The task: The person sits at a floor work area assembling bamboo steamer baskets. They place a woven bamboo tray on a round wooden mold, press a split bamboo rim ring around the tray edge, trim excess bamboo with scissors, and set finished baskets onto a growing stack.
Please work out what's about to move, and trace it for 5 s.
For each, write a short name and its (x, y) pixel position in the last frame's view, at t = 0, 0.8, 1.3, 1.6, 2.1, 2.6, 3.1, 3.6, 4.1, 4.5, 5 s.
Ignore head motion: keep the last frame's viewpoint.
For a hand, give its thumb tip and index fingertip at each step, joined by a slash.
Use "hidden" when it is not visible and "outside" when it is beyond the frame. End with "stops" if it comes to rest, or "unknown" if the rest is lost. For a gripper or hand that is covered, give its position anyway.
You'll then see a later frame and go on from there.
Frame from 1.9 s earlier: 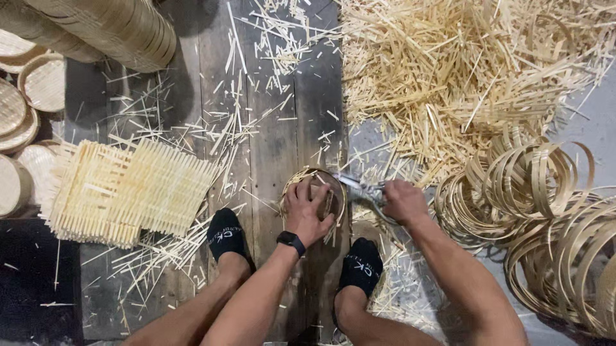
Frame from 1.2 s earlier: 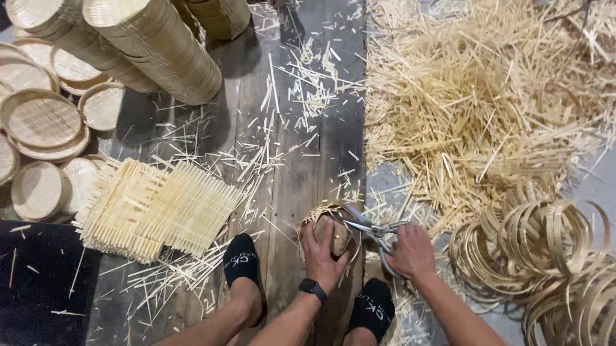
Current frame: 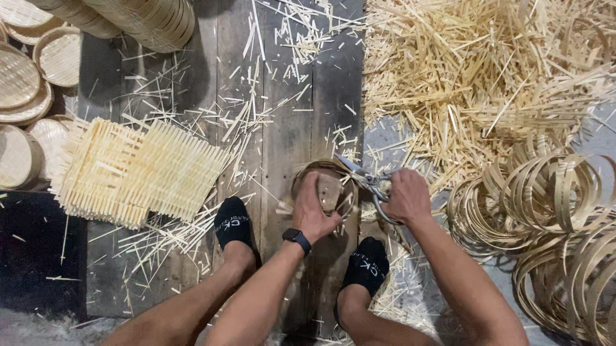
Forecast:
large metal scissors: (371, 183) (368, 185) (366, 184) (371, 184) (375, 184) (364, 184) (366, 186) (365, 184) (380, 185) (365, 188) (412, 169)
round wooden mold with block handle: (324, 190) (324, 192) (322, 192) (321, 192) (327, 197) (327, 197) (321, 199) (322, 199) (326, 200) (322, 203) (324, 208)
small round bamboo basket: (323, 190) (322, 192) (320, 192) (321, 193) (326, 197) (326, 198) (319, 199) (321, 200) (324, 202) stops
left hand: (337, 213)/(316, 171) (322, 218)/(329, 174) (337, 215)/(331, 177) (333, 219)/(336, 183) (337, 220)/(337, 180) (337, 217)/(332, 175) (322, 222)/(333, 180) (339, 225)/(337, 185) (333, 228)/(340, 189) (331, 229)/(336, 190) (301, 179)/(297, 178)
right hand: (382, 194)/(395, 183) (379, 201)/(395, 184) (376, 192)/(390, 187) (382, 200)/(400, 190) (383, 200)/(403, 190) (382, 198)/(393, 185) (382, 201)/(391, 190) (377, 200)/(395, 188) (380, 202)/(403, 188) (379, 197)/(392, 184) (393, 199)/(408, 181)

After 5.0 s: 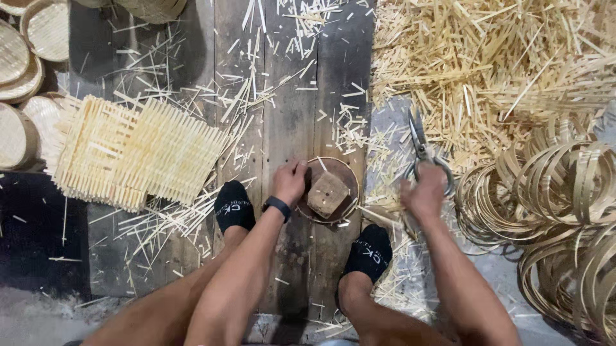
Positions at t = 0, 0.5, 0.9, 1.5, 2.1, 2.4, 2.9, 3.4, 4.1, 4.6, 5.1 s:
round wooden mold with block handle: (327, 192) (338, 194) (336, 191) (335, 190) (354, 200) (402, 182) (416, 225) (425, 229) (425, 229) (421, 223) (399, 189)
small round bamboo basket: (326, 190) (337, 193) (335, 192) (333, 191) (331, 188) (287, 171) (297, 173) (332, 193) (288, 150) (234, 42) (235, 41)
left hand: (304, 162)/(300, 161) (325, 160)/(321, 159) (310, 188)/(306, 186) (318, 201)/(317, 202) (314, 182)/(314, 181) (255, 176)/(268, 171) (275, 177)/(277, 175) (304, 192)/(310, 191) (276, 176)/(280, 173) (240, 70)/(243, 71) (340, 168)/(345, 163)
right hand: (400, 184)/(417, 166) (363, 182)/(365, 182) (363, 198)/(364, 199) (358, 204)/(358, 209) (362, 197)/(358, 185) (402, 185)/(424, 174) (416, 233)/(437, 198) (369, 173)/(368, 176) (393, 188)/(395, 180) (403, 233)/(441, 205) (430, 193)/(420, 177)

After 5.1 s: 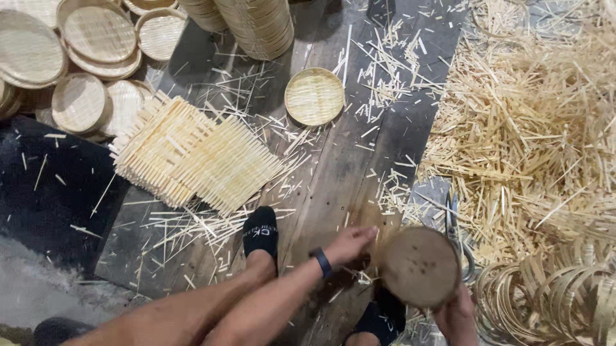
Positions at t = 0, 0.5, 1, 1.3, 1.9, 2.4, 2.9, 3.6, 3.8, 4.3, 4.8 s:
round wooden mold with block handle: (420, 267) (364, 219) hidden hidden hidden hidden hidden hidden hidden hidden hidden
small round bamboo basket: (315, 96) (315, 96) (315, 96) (315, 96) (315, 96) (315, 96) (301, 117) (305, 115) stops
woven bamboo mat: (227, 165) (228, 159) (362, 219) (360, 229) (357, 229) (366, 237) stops
split bamboo rim ring: hidden hidden hidden hidden hidden outside outside (441, 308) outside (340, 331) (362, 259)
left hand: (369, 230)/(373, 227) (228, 179)/(194, 197) (315, 220)/(316, 217) (320, 223)/(315, 216) (316, 221)/(313, 207) (306, 142)/(302, 121) (292, 147)/(292, 148) (416, 280)/(426, 262) (380, 270)/(385, 279) (330, 228)/(330, 267) (326, 207)/(340, 219)
right hand: (451, 281)/(441, 261) (389, 250)/(379, 258) (422, 242)/(404, 234) (388, 238)/(392, 234) (389, 240)/(400, 234) (615, 335)/outside (564, 320)/(565, 321) (479, 322)/(482, 303) (414, 306)/(426, 305) (317, 269)/(333, 262) (422, 236)/(400, 233)

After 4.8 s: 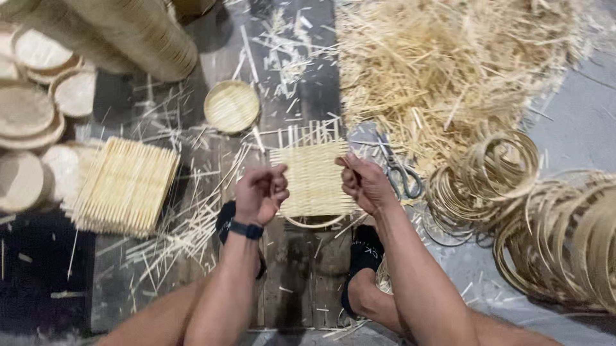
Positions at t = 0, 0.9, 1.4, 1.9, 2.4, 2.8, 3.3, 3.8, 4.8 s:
large metal scissors: (395, 165) (395, 165) (395, 165) (395, 165) (395, 165) (395, 165) (395, 165) (391, 171) (397, 195)
woven bamboo mat: (313, 179) (313, 179) (313, 179) (313, 179) (309, 174) (314, 159) (307, 174) (307, 169) (317, 183)
split bamboo rim ring: (314, 195) (315, 180) (314, 181) (315, 183) (317, 183) (322, 178) (319, 185) (315, 174) (318, 194)
left hand: (267, 165)/(282, 170) (284, 172)/(282, 169) (285, 180)/(280, 177) (288, 184)/(283, 179) (289, 175)/(283, 176) (313, 153)/(315, 152) (315, 148)/(312, 152) (318, 162)/(311, 148) (322, 212)/(328, 176)
right hand: (349, 155)/(337, 163) (343, 169)/(346, 164) (341, 173)/(345, 167) (341, 170)/(345, 167) (341, 171)/(345, 166) (303, 209)/(303, 178) (325, 149)/(330, 162) (387, 150)/(396, 149) (383, 209)/(391, 210)

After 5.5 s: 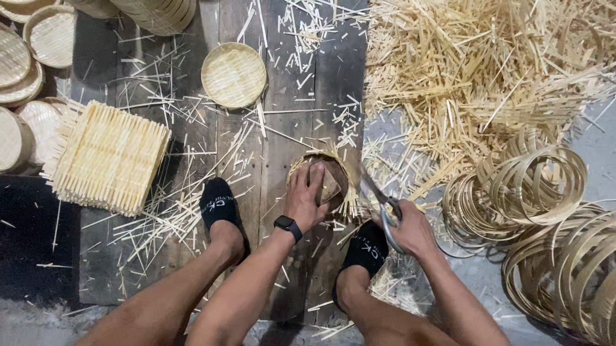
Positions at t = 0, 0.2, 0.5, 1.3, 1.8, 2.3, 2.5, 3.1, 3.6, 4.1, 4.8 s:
large metal scissors: (382, 202) (369, 192) (371, 185) (370, 180) (386, 181) (378, 185) (400, 190) (387, 193) (366, 185) (365, 185) (361, 182)
left hand: (326, 206)/(322, 164) (330, 213)/(330, 170) (326, 213)/(335, 172) (326, 205)/(317, 168) (322, 205)/(319, 169) (322, 213)/(326, 174) (335, 206)/(321, 169) (324, 209)/(330, 173) (337, 214)/(323, 171) (326, 218)/(320, 169) (315, 212)/(327, 171)
right hand: (374, 217)/(397, 217) (376, 206)/(396, 198) (383, 198)/(399, 189) (380, 196)/(398, 183) (389, 193)/(405, 186) (383, 193)/(394, 191) (393, 201)/(418, 198) (388, 209)/(408, 202) (376, 198)/(397, 190) (380, 195)/(391, 188) (379, 193)/(389, 184)

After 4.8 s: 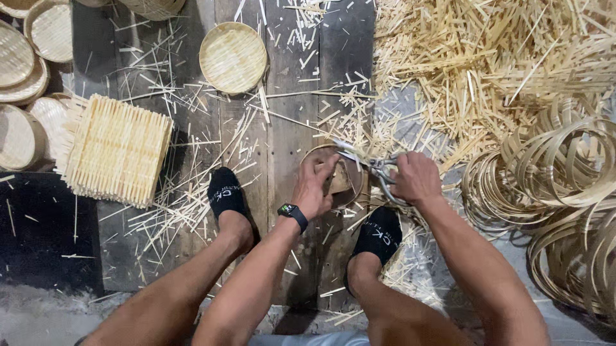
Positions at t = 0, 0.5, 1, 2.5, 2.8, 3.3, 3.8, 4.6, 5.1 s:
large metal scissors: (373, 164) (379, 166) (403, 161) (428, 145) stops
round wooden mold with block handle: (332, 178) (330, 177) (330, 178) (341, 182) (337, 176) (342, 184) (353, 189) (354, 173) (365, 190)
woven bamboo mat: (331, 178) (329, 177) (330, 178) (341, 184) (336, 177) (338, 170) (349, 174) (343, 159) (320, 171)
split bamboo rim ring: (331, 178) (329, 177) (330, 178) (341, 184) (336, 177) (338, 170) (349, 174) (343, 159) (320, 171)
left hand: (325, 197)/(336, 154) (345, 200)/(329, 152) (343, 204)/(332, 155) (312, 181)/(306, 179) (325, 193)/(326, 189) (317, 191)/(318, 172) (339, 181)/(338, 168) (336, 158)/(337, 153) (290, 152)/(292, 157)
right hand: (393, 175)/(405, 166) (400, 174)/(409, 167) (406, 173)/(415, 164) (372, 184)/(371, 186) (362, 196)/(361, 197) (365, 187)/(381, 154) (365, 175)/(363, 162) (342, 188)/(367, 171) (369, 202)/(377, 181)

